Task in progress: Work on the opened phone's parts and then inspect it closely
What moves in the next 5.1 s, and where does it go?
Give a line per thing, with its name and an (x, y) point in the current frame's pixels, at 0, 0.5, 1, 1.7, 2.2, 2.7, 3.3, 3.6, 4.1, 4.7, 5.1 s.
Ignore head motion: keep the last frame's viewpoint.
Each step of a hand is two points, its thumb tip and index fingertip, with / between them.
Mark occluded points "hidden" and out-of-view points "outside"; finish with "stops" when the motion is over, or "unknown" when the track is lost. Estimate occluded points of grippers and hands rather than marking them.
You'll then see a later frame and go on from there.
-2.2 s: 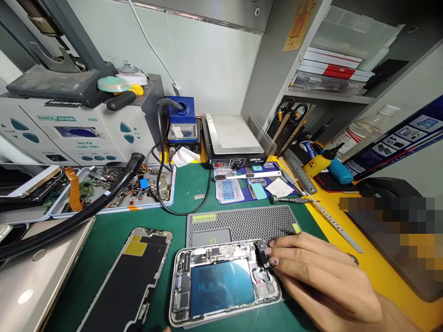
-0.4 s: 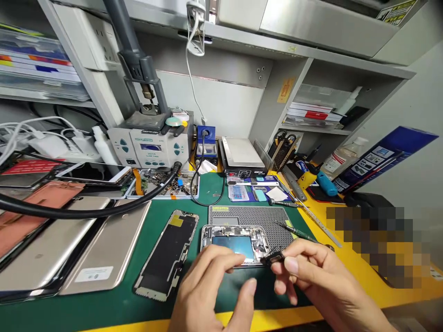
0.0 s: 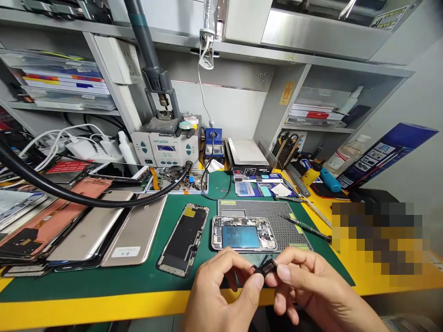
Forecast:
small black flex-cable module: (265, 267) (241, 282) (203, 207) (194, 217) (195, 221) (196, 221) (200, 227) (202, 228) (204, 225) (206, 242) (202, 258)
left hand: (251, 274)/(252, 283) (224, 289)/(229, 294) (180, 275)/(185, 270) (187, 235)/(192, 241) (185, 244)/(192, 239) (194, 236)/(194, 243) (201, 245)/(197, 255) (203, 240)/(201, 245) (203, 239)/(197, 253) (213, 254)/(212, 248) (205, 267)/(203, 269)
right hand: (278, 268)/(275, 278) (252, 277)/(249, 293) (205, 201)/(212, 204) (193, 208)/(202, 213) (196, 208)/(203, 215) (200, 208)/(207, 214) (208, 213)/(214, 221) (206, 216)/(214, 225) (210, 213)/(215, 222) (215, 229)/(217, 244) (212, 243)/(209, 262)

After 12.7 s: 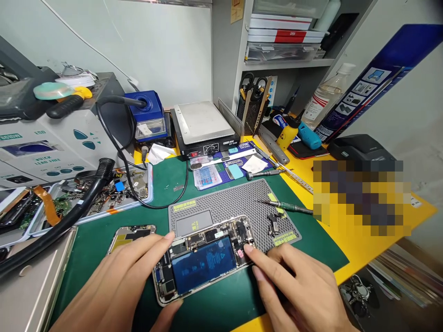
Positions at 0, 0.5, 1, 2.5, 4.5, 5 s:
opened phone with blue battery: (204, 259) (203, 260) (205, 262) (196, 266) (202, 261) (203, 260)
right hand: (265, 268)/(249, 248) (267, 270)/(249, 247) (267, 268)/(251, 243) (266, 261)/(250, 250) (258, 283)/(243, 267) (259, 283)/(245, 266)

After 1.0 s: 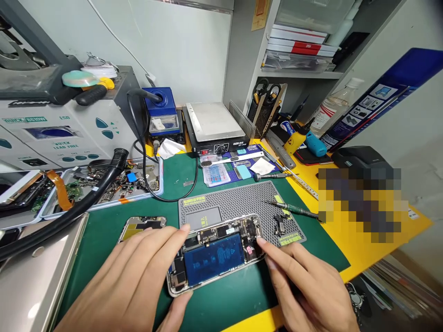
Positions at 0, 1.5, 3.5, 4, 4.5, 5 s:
right hand: (274, 265)/(261, 240) (274, 258)/(260, 246) (265, 279)/(252, 263) (266, 279)/(254, 262) (267, 277)/(255, 259) (265, 278)/(251, 256)

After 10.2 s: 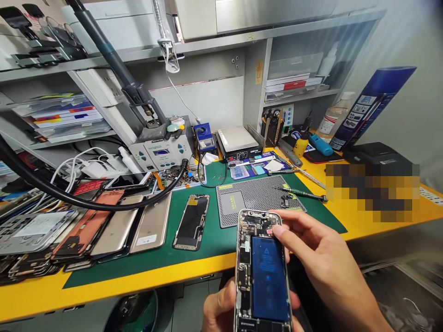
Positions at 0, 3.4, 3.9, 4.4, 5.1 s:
opened phone with blue battery: (263, 275) (263, 276) (247, 260) (230, 244) (229, 246)
right hand: (270, 223)/(268, 215) (269, 226)/(263, 228) (278, 224)/(265, 206) (266, 306)/(252, 304) (257, 298)/(240, 304)

